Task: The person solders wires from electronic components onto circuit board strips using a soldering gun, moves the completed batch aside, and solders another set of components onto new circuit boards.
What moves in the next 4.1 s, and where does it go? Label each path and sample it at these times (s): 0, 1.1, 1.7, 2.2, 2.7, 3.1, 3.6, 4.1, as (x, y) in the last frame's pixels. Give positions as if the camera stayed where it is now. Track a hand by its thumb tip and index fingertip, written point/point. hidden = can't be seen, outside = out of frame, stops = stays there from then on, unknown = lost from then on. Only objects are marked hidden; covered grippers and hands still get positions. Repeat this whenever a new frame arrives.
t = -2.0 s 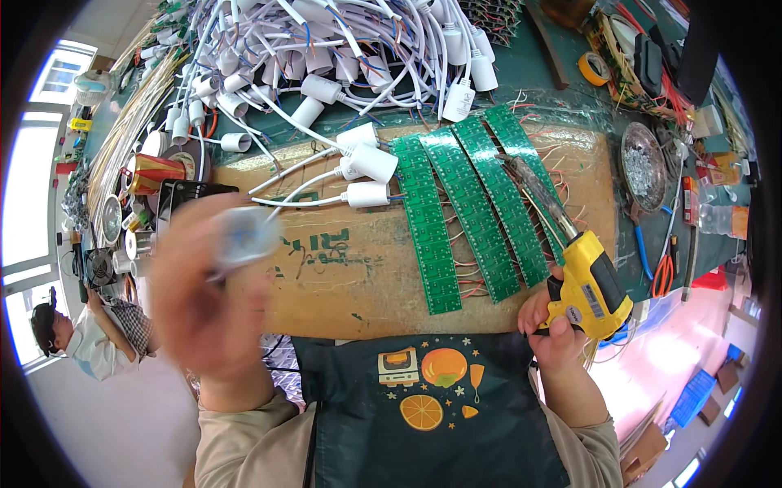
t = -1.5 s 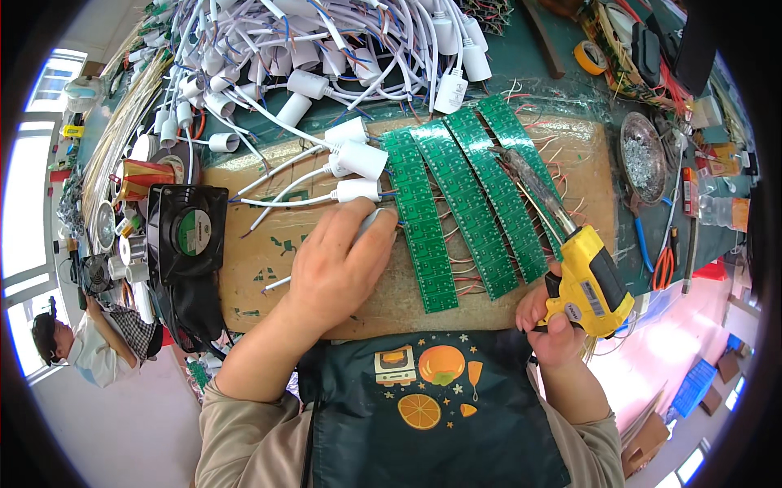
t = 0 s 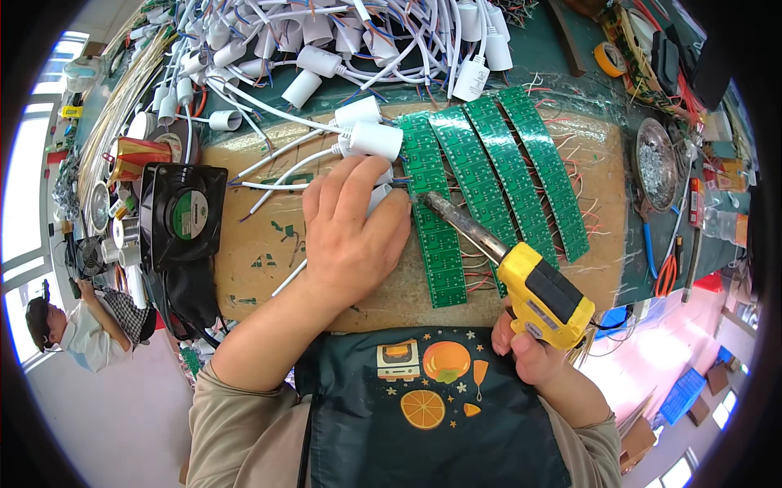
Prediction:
yellow soldering gun: (538, 290) (547, 292) (539, 294) (544, 294) (576, 290) (548, 272) (576, 273) (609, 287)
white lamp socket with cable: (378, 199) (377, 200) hidden hidden hidden hidden (402, 195) hidden
left hand: (397, 209)/(401, 195) (398, 215)/(405, 203) (397, 208)/(399, 201) (399, 209)/(399, 200) (398, 208)/(400, 201) (395, 213)/(398, 197) (376, 224)/(391, 201) (421, 130)/(429, 109)
right hand: (506, 344)/(504, 295) (512, 343)/(509, 286) (508, 346)/(504, 293) (511, 348)/(506, 295) (548, 351)/(530, 268) (517, 347)/(491, 261) (546, 339)/(524, 260) (578, 330)/(570, 258)

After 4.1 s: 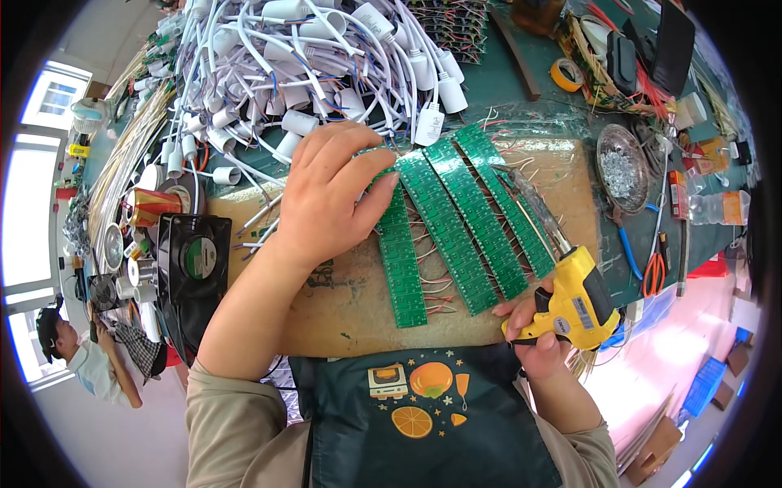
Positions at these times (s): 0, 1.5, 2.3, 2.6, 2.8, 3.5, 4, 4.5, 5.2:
yellow soldering gun: (580, 294) (581, 287) (580, 283) (583, 285) (582, 282) (584, 282) (586, 285) (557, 303) (524, 320)
white lamp socket with cable: hidden hidden hidden (207, 60) (375, 240) (405, 310) (386, 300) (363, 270) (368, 266)
white lamp socket with cable: hidden hidden hidden hidden (422, 253) (437, 330) (443, 328) stops
white lamp socket with cable: hidden hidden hidden hidden (395, 297) (408, 344) stops
left hand: (386, 176)/(388, 159) (210, 37)/(204, 55) (163, 18)/(166, 3) (125, 120)/(126, 78) (318, 296)/(316, 265) (376, 341)/(375, 302) (389, 309)/(397, 281) (379, 264)/(371, 254) (383, 261)/(376, 254)
right hand: (551, 338)/(541, 273) (552, 329)/(543, 268) (548, 325)/(542, 267) (553, 328)/(544, 268) (554, 328)/(543, 267) (554, 327)/(545, 265) (555, 329)/(547, 265) (524, 357)/(511, 295) (503, 365)/(497, 355)

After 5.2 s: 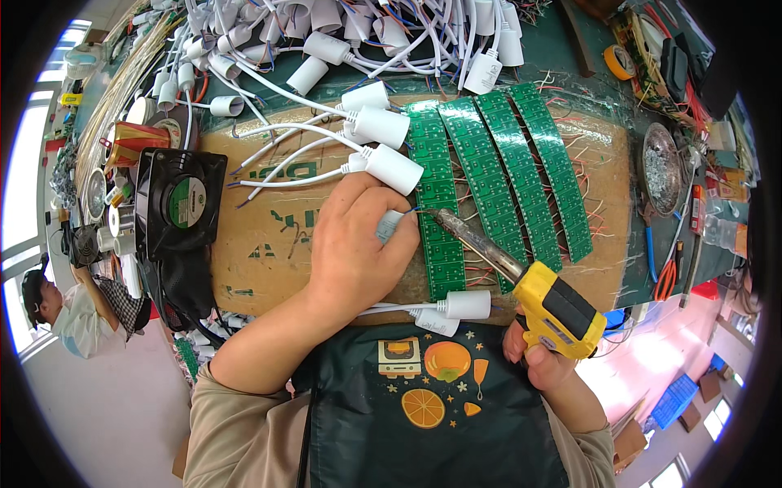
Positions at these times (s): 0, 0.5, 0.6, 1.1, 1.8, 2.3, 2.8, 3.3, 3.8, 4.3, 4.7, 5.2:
yellow soldering gun: (552, 306) (552, 301) (552, 301) (560, 305) (553, 302) (552, 302) (561, 301) (572, 299) (573, 299) (577, 297) stops
white lamp socket with cable: (390, 224) (390, 224) (390, 224) (390, 225) (388, 224) (390, 224) (390, 225) (392, 224) (384, 202) stops
right hand: (527, 352)/(517, 339) (528, 350)/(515, 306) (529, 349)/(515, 304) (527, 365)/(510, 308) (532, 351)/(512, 321) (535, 345)/(516, 326) (543, 354)/(520, 291) (549, 353)/(525, 285) (550, 352)/(528, 285) (554, 352)/(528, 287) stops

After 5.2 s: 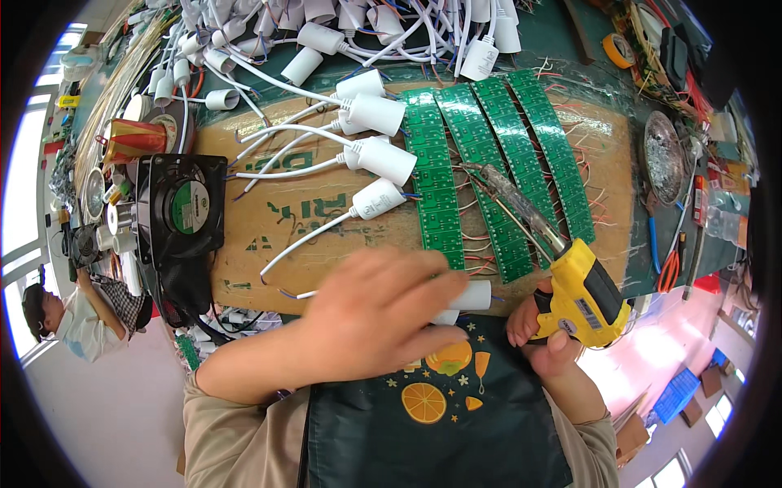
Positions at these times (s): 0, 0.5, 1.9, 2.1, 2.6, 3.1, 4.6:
yellow soldering gun: (586, 288) (589, 291) (557, 316) (554, 315) (552, 312) (560, 313) (550, 315)
white lamp socket with cable: (470, 295) (395, 228) (394, 229) (397, 227) (397, 226) (398, 224) (392, 232)
left hand: (447, 326)/(453, 279) (395, 256)/(430, 229) (397, 253)/(413, 220) (400, 251)/(414, 218) (400, 250)/(414, 217) (391, 241)/(417, 219) (398, 249)/(414, 222)
right hand: (561, 342)/(535, 274) (564, 343)/(538, 277) (534, 367)/(516, 317) (531, 362)/(520, 351) (528, 357)/(518, 347) (535, 367)/(523, 303) (528, 357)/(517, 345)

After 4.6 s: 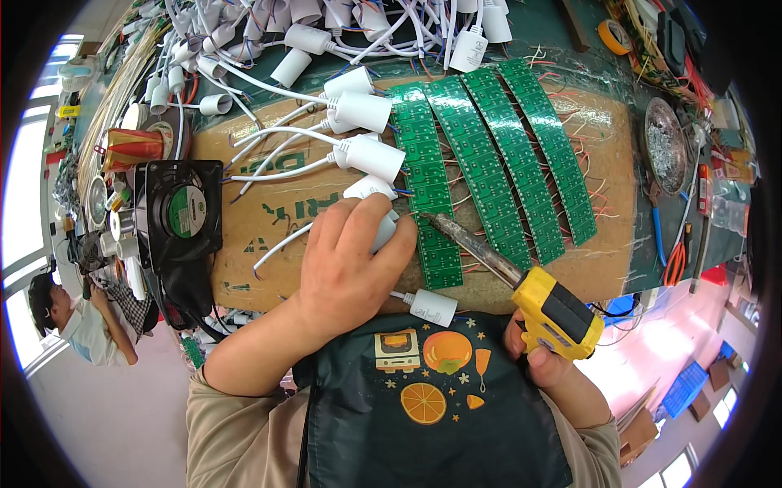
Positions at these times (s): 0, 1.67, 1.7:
left hand: (391, 247)/(405, 219) (395, 229)/(406, 216) (395, 230)/(405, 216)
right hand: (528, 355)/(517, 342) (538, 364)/(517, 300) (539, 364)/(517, 300)

